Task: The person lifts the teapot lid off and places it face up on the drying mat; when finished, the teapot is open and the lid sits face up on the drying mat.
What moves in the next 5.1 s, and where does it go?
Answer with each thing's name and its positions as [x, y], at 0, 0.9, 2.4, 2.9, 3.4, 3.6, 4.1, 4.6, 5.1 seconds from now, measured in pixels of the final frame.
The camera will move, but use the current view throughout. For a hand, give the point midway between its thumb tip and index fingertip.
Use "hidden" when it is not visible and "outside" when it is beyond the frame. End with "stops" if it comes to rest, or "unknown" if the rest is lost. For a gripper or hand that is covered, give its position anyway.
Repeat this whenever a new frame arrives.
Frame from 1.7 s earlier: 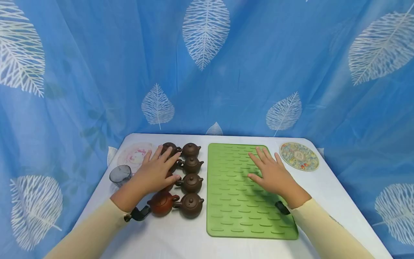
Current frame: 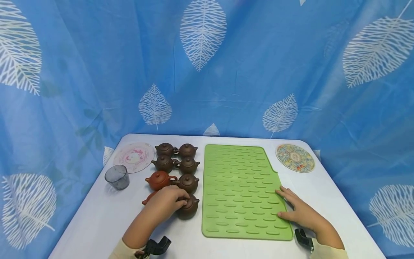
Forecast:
dark brown teapot lid: [186, 201] [198, 192] [259, 206] [271, 210] [273, 212] [274, 212] [272, 214] stops
left hand: [188, 203] [198, 193] [259, 207] [271, 209] [272, 214] [273, 214] [270, 213] [247, 203] [204, 195]

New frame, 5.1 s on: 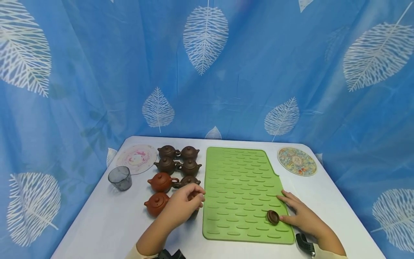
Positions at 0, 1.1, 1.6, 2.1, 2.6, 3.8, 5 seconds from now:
red clay teapot lid: [157, 201] [157, 201] [157, 202] [156, 201] [155, 192] [188, 190] [244, 204]
left hand: [205, 196] [159, 196] [161, 203] [160, 203] [153, 190] [187, 192] [243, 207]

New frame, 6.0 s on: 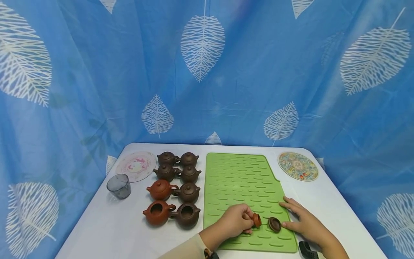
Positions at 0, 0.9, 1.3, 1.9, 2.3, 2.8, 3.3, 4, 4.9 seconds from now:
red clay teapot lid: [257, 220] [254, 223] [253, 224] [239, 218] [235, 217] stops
dark brown teapot lid: [188, 189] [188, 189] [188, 189] [188, 189] [188, 189] [188, 189] [188, 188] [188, 188] [185, 180]
left hand: [256, 224] [252, 223] [255, 227] [242, 222] [237, 220] [230, 209] [203, 185] [191, 189] [190, 183]

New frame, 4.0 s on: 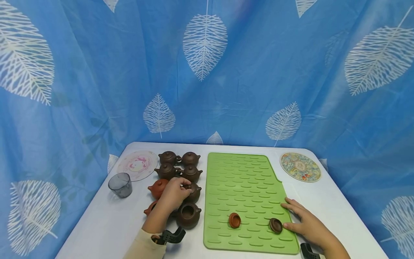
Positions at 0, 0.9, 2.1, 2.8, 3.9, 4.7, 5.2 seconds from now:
dark brown teapot lid: [189, 188] [186, 180] [208, 182] [241, 181] [270, 201] [273, 205] [273, 205]
left hand: [192, 189] [191, 183] [209, 183] [242, 183] [271, 202] [268, 206] [257, 181]

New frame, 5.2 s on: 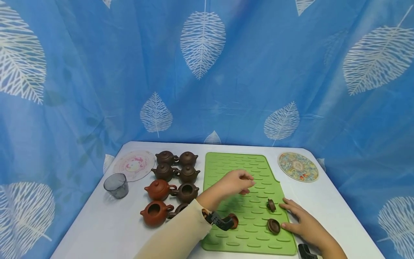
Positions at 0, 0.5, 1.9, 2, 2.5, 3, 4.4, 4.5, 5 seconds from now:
red clay teapot lid: [158, 186] [158, 186] [157, 185] [157, 185] [157, 185] [157, 181] [156, 177] [157, 178] [166, 179]
left hand: [256, 183] [223, 173] [157, 187] [158, 185] [158, 185] [153, 181] [158, 178] [159, 179] [168, 179]

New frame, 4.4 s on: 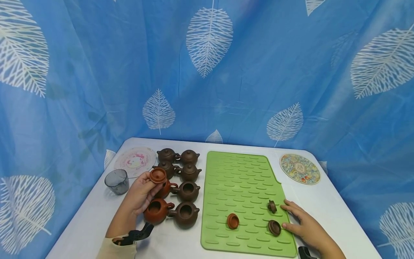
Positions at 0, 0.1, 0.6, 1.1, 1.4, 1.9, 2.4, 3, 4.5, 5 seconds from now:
red clay teapot lid: [158, 175] [158, 175] [168, 177] [192, 176] [217, 181] [235, 194] [237, 199] stops
left hand: [160, 176] [161, 177] [170, 177] [195, 177] [218, 181] [235, 195] [236, 201] [233, 200] [194, 167] [192, 167]

